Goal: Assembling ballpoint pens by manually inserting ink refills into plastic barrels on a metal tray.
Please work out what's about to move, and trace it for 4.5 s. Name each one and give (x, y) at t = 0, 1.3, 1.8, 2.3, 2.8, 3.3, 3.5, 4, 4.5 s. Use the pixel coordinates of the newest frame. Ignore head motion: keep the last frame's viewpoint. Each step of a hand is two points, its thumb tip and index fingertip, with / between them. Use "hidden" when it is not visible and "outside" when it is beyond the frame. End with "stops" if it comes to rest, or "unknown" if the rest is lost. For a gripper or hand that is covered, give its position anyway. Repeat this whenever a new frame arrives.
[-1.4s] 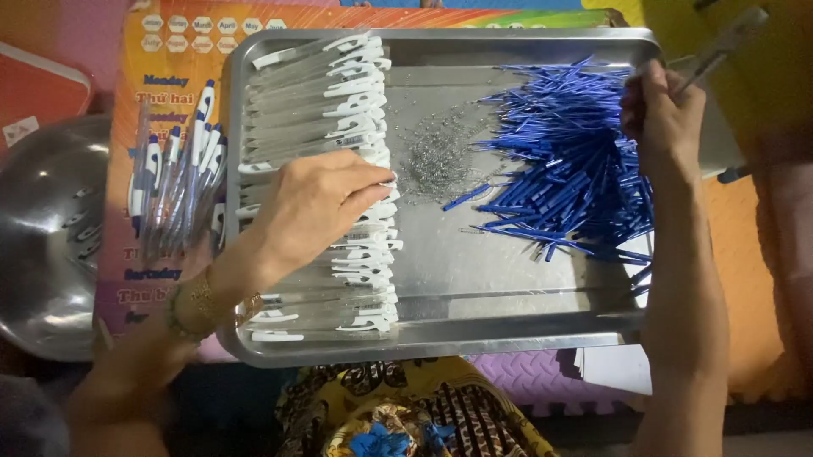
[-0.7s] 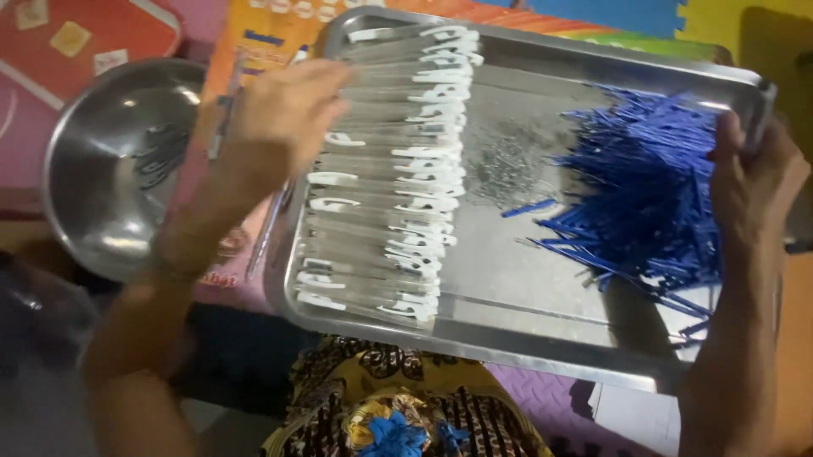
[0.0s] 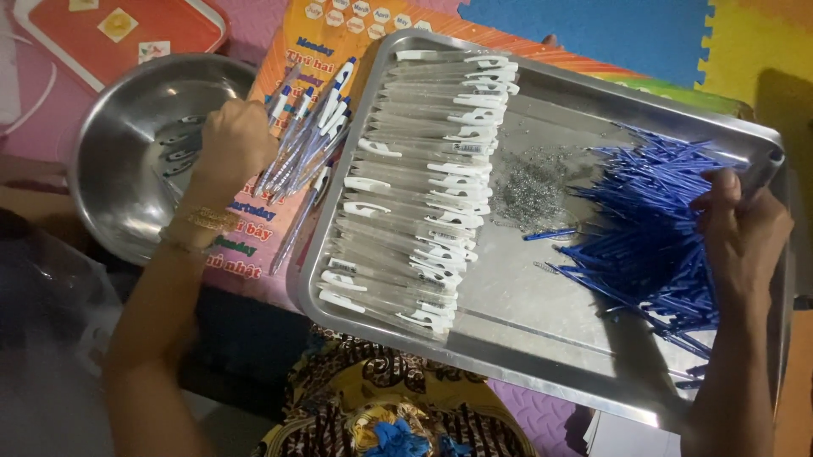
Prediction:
clear ballpoint pen with blue button: (760, 182) (664, 205) (632, 160) (707, 199) (674, 226) (577, 308) (633, 272) (659, 132) (753, 172)
clear pen barrel with white clip: (268, 121) (490, 130) (503, 254) (509, 237) (510, 229) (505, 230) (506, 230) (501, 276) (470, 279)
blue pen plunger: hidden hidden hidden (553, 167) (548, 162) (543, 158) (551, 161) (573, 213) hidden
left hand: (257, 130)/(256, 133) (481, 184)/(500, 153) (501, 225)/(526, 213) (521, 245)/(540, 228) (528, 244)/(542, 212) (520, 248)/(533, 228) (524, 240)/(539, 217) (524, 285)/(572, 214) (502, 282)/(541, 218)
right hand: (726, 172)/(694, 184) (554, 199)/(551, 206) (589, 202)/(560, 204) (675, 196)/(603, 211) (549, 210)/(563, 209) (525, 237)/(534, 246) (544, 226)/(553, 225) (602, 184)/(579, 195) (715, 205)/(694, 215)

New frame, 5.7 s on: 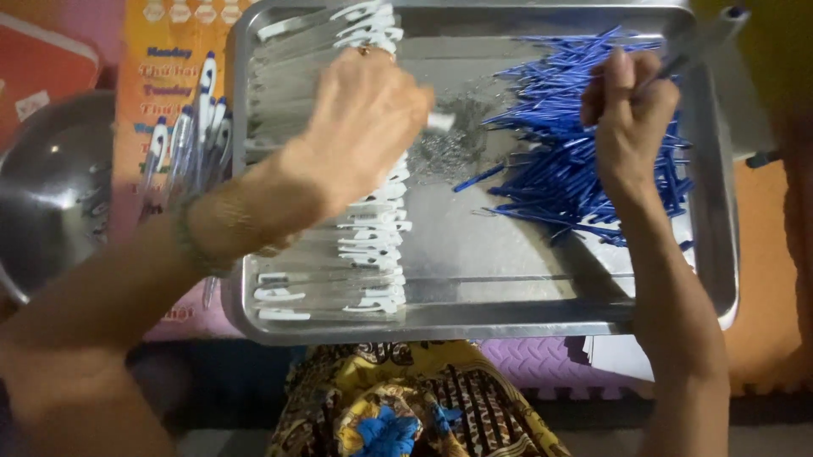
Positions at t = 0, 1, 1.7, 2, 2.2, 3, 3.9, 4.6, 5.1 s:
clear ballpoint pen with blue button: (686, 57) (695, 49) (684, 23) (678, 31) (660, 55) (554, 189) (550, 192) (563, 205) (594, 55)
clear pen barrel with white clip: (387, 117) (317, 248) (326, 246) (326, 246) (326, 246) hidden hidden hidden hidden
clear pen barrel with white clip: (150, 171) (150, 171) (152, 172) (155, 164) (157, 158) (389, 175) (412, 186) (419, 191) (431, 246)
blue pen plunger: hidden hidden hidden hidden hidden (404, 94) (431, 110) (451, 117) (489, 152)
left hand: (384, 105)/(369, 125) (288, 245)/(272, 215) (190, 162)/(172, 135) (166, 145)/(147, 121) (169, 154)/(150, 144) (398, 190)/(408, 145) (425, 202)/(434, 157) (432, 209)/(442, 171) (446, 249)/(478, 157)
right hand: (616, 57)/(596, 78) (644, 36)/(621, 59) (660, 42)/(656, 33) (652, 42)/(642, 42) (655, 38)/(632, 44) (438, 178)/(456, 162) (440, 177)/(455, 168) (458, 174)/(451, 152) (519, 100)/(502, 129)

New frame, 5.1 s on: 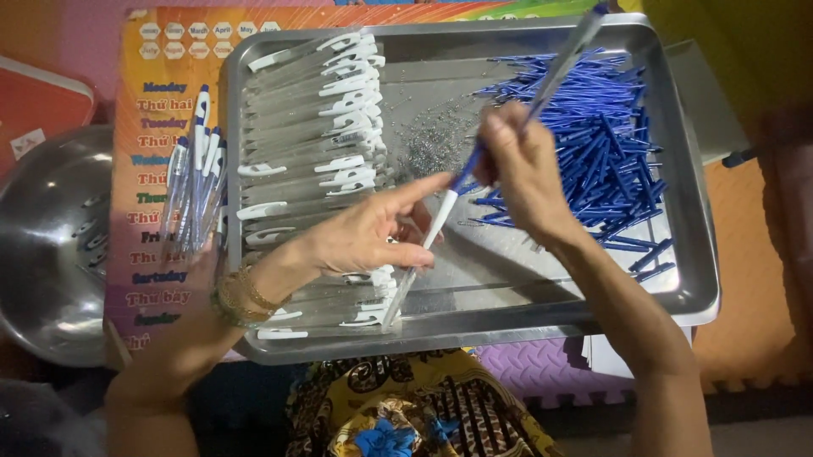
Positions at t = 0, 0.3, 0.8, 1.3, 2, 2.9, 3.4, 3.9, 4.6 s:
clear ballpoint pen with blue button: (556, 74) (694, 47) (555, 106) (629, 51) (569, 96) (572, 95) (642, 52) (652, 57) (666, 64)
clear pen barrel with white clip: (419, 258) (411, 262) (424, 249) (392, 240) (395, 150) (303, 295) (301, 280) stops
blue ink refill: hidden (458, 187) (478, 179) hidden hidden hidden hidden hidden hidden
left hand: (435, 260)/(459, 172) (419, 269)/(452, 187) (439, 252)/(476, 173) (413, 228)/(440, 172) (401, 184)/(405, 112) (300, 296)/(280, 287) (297, 301)/(292, 276) (169, 229)/(150, 202) (166, 187)/(168, 178)
right hand: (492, 117)/(480, 144) (620, 76)/(604, 108) (495, 150)/(465, 147) (574, 65)/(563, 102) (544, 93)/(552, 108) (534, 103)/(538, 118) (598, 57)/(584, 77) (635, 46)/(633, 61) (613, 68)/(585, 100)

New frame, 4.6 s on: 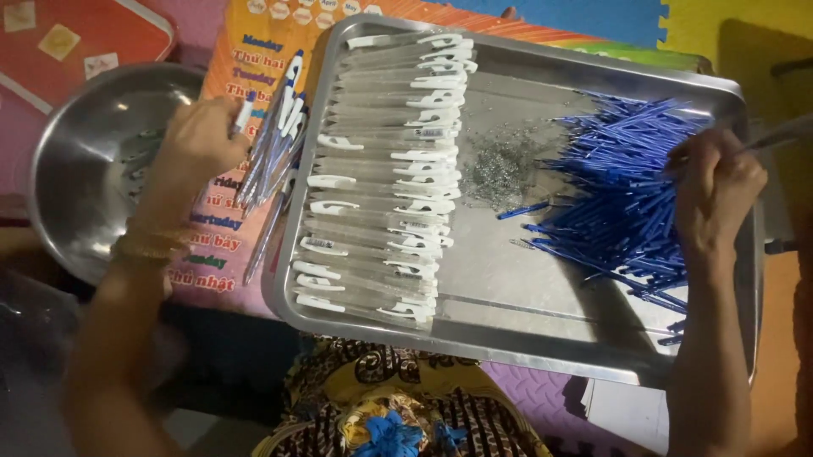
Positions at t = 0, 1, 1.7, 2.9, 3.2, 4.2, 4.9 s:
clear ballpoint pen with blue button: (769, 140) (605, 192) (587, 194) (674, 150) (559, 127) (575, 121) (573, 131)
clear pen barrel with white clip: (232, 140) (446, 201) (458, 204) (473, 210) (475, 250) (508, 160) (500, 158)
blue pen plunger: hidden (467, 124) (493, 135) (513, 140) (528, 187) hidden hidden
left hand: (244, 140)/(247, 132) (450, 204)/(472, 166) (463, 210)/(488, 176) (481, 214)/(503, 176) (484, 252)/(518, 195) (520, 205)/(504, 172) (510, 154)/(486, 153)
right hand: (713, 130)/(670, 154) (494, 190)/(512, 180) (489, 189)/(507, 180) (548, 155)/(533, 148) (533, 170)/(522, 178) (561, 168)/(531, 178) (558, 180)/(536, 183)

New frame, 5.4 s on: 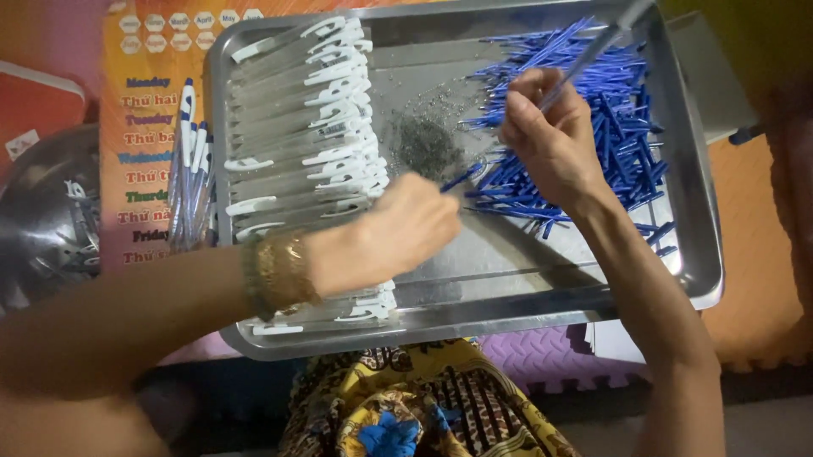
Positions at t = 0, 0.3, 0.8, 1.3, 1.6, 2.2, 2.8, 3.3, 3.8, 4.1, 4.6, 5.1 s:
clear ballpoint pen with blue button: (591, 53) (560, 54) (551, 76) (509, 112) (475, 156) (502, 140) (541, 114) (583, 65) (593, 60) (583, 78) (549, 84) (561, 93)
clear pen barrel with white clip: hidden hidden hidden (389, 188) (376, 178) (336, 142) (390, 135) (376, 117) (334, 136) (310, 195) hidden hidden
blue ink refill: hidden hidden hidden hidden (443, 188) (469, 152) (504, 122) hidden hidden hidden hidden hidden
left hand: (414, 228)/(397, 240) (411, 204)/(401, 222) (419, 216)/(409, 225) (416, 199)/(406, 202) (391, 188)/(398, 179) (339, 157)/(348, 137) (404, 156)/(407, 147) (383, 112)/(383, 112) (337, 143)/(342, 133) (309, 211)/(317, 188) (322, 228)/(322, 177) (135, 183)/(124, 152)
right hand: (513, 95)/(518, 96) (519, 94)/(506, 124) (517, 98)/(492, 125) (477, 141)/(457, 145) (455, 189)/(443, 188) (491, 162)/(485, 154) (546, 121)/(541, 120) (616, 64)/(590, 42) (605, 58)/(592, 39) (611, 94)/(588, 65) (577, 82)/(555, 65) (577, 98)/(553, 78)

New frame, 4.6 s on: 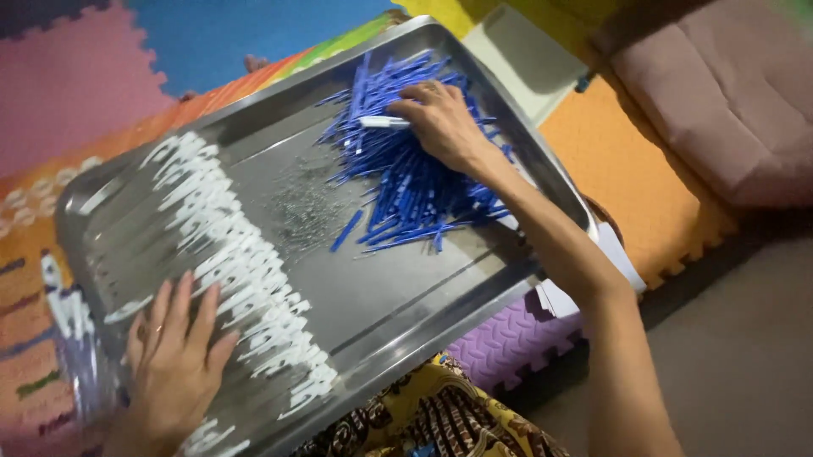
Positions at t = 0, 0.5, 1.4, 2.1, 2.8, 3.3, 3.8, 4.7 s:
clear ballpoint pen with blue button: (391, 123) (405, 126) (413, 117) (384, 205) (357, 234) (356, 241) (368, 251) (370, 105)
clear pen barrel with white clip: hidden (44, 371) (48, 376) (88, 309) (266, 298) (268, 289) (272, 280) (307, 342)
blue pen plunger: hidden hidden hidden (26, 247) (244, 228) (245, 223) (253, 216) (350, 196)
left hand: (237, 333)/(216, 286) (11, 381)/outside (73, 369)/(56, 341) (130, 329)/(118, 292) (289, 309)/(269, 246) (288, 298)/(277, 260) (295, 289)/(281, 266) (317, 342)/(322, 259)
right hand: (412, 113)/(388, 107) (419, 125)/(392, 117) (385, 133)/(380, 128) (331, 225)/(333, 241) (281, 271)/(295, 254) (285, 272)/(301, 256) (286, 278)/(299, 271) (349, 146)/(360, 178)

